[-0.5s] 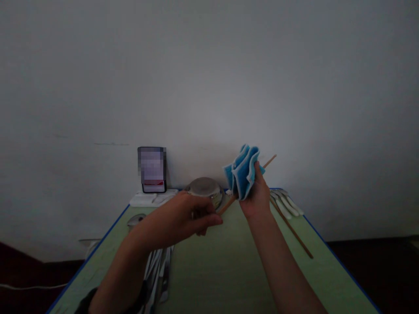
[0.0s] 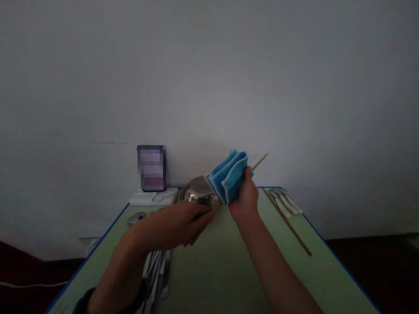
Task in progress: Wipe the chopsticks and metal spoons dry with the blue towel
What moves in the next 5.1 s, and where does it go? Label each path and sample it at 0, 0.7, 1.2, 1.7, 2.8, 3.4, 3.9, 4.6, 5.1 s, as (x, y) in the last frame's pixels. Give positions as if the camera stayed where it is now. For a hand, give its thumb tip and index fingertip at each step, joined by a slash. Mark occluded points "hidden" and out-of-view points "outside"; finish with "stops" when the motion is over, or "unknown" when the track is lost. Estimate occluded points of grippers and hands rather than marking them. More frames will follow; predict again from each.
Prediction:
blue towel: (228, 176) (242, 177) (232, 182) (234, 182) (221, 189) (225, 186) (225, 191) (221, 181) (220, 181)
wooden chopstick: (230, 190) (232, 195) (216, 218) (213, 224) (214, 223) (212, 220) (213, 223) (213, 215) (210, 213)
left hand: (215, 216)/(198, 240) (215, 216)/(214, 222) (215, 232)/(209, 245) (217, 227)/(214, 232) (209, 227)/(215, 232) (213, 219)/(213, 224) (209, 224)/(214, 227) (221, 204)/(213, 229) (218, 196)/(210, 223)
right hand: (248, 167)/(238, 166) (256, 163)/(245, 169) (247, 164)/(239, 174) (247, 164)/(238, 171) (244, 167)/(228, 171) (244, 166)/(234, 167) (245, 168)/(234, 168) (244, 166)/(234, 165) (246, 166)/(236, 163)

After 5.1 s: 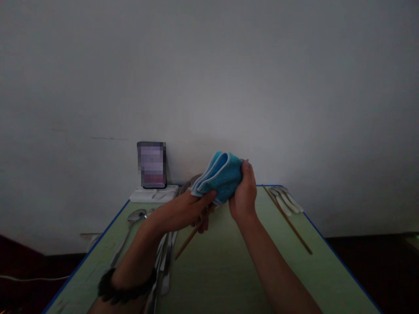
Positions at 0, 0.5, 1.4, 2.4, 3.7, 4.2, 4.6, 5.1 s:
blue towel: (221, 178) (231, 176) (227, 172) (210, 173) (216, 174) (204, 169) stops
wooden chopstick: (211, 210) (215, 208) (215, 202) (198, 205) (201, 204) (198, 204) stops
left hand: (219, 193)/(211, 220) (225, 205)/(218, 218) (221, 195)/(214, 215) (192, 217)/(196, 223) (197, 212)/(199, 215) (195, 193)/(183, 220) (196, 198)/(185, 227) (194, 197)/(182, 233)
right hand: (248, 164)/(237, 161) (258, 163)/(245, 164) (247, 162)/(237, 160) (227, 160)/(223, 158) (239, 162)/(227, 161) (229, 162)/(219, 158) (237, 161)/(222, 158) (235, 161)/(220, 158)

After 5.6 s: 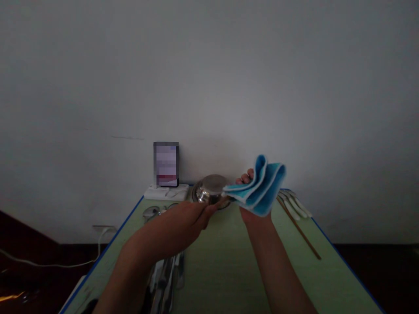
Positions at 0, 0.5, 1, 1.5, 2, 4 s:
blue towel: (261, 188) (273, 185) (271, 185) (274, 185) (262, 186) (285, 192)
wooden chopstick: (223, 201) (235, 202) (237, 209) (235, 212) (234, 206) (242, 203)
left hand: (216, 207)/(209, 224) (227, 211)/(224, 215) (229, 222)/(229, 228) (225, 224)/(227, 231) (230, 214)/(226, 217) (235, 204)/(231, 222)
right hand: (262, 168)/(254, 176) (281, 171)/(271, 182) (276, 170)/(268, 180) (279, 173)/(271, 180) (266, 172)/(260, 181) (291, 165)/(283, 175)

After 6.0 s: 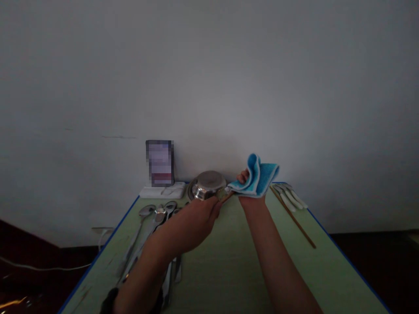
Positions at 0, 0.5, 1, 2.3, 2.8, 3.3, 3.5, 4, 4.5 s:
blue towel: (256, 178) (246, 176) (235, 173) (221, 168) (221, 171) (220, 184) (219, 194) (216, 193) (219, 184)
wooden chopstick: (227, 198) (225, 198) (222, 196) (218, 185) (221, 184) (234, 186) (232, 191) (232, 188) (222, 197)
left hand: (221, 205)/(219, 219) (222, 203)/(218, 222) (232, 202)/(219, 185) (209, 176)/(204, 195) (212, 179)/(206, 177) (218, 180)/(205, 159) (210, 176)/(204, 163) (215, 188)/(211, 186) (213, 178)/(216, 182)

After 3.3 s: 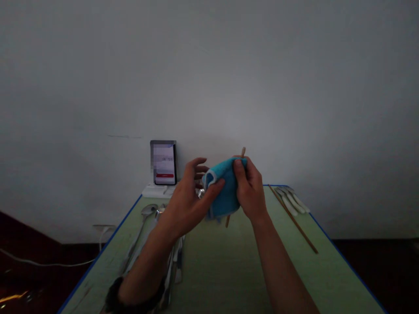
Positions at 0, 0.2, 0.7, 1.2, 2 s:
blue towel: (223, 186) (221, 195) (218, 194) (221, 186) (222, 182)
wooden chopstick: (236, 188) (234, 192) (234, 189) (223, 199) (221, 186)
left hand: (220, 181)/(208, 160) (213, 177)/(207, 164) (217, 189)/(213, 187) (216, 180)/(218, 184) (217, 182)/(210, 205)
right hand: (237, 161)/(232, 170) (229, 166)/(227, 178) (225, 171)/(221, 173) (238, 161)/(231, 166) (246, 161)/(235, 160)

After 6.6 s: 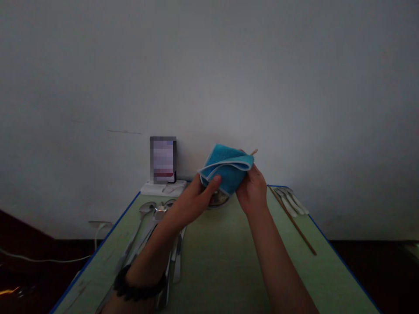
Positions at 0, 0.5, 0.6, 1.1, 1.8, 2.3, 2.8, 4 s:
blue towel: (227, 168) (230, 172) (233, 171) (240, 177) (243, 181) (242, 181) (237, 183) (229, 171)
wooden chopstick: (222, 184) (223, 186) (224, 187) (225, 195) (225, 196) (224, 195) (222, 197) (223, 192)
right hand: (248, 160)/(242, 153) (245, 159)/(239, 159) (251, 158)/(246, 157) (261, 166)/(250, 163) (256, 168)/(254, 169) (257, 171)/(255, 169) (252, 170)/(247, 171) (249, 161)/(240, 159)

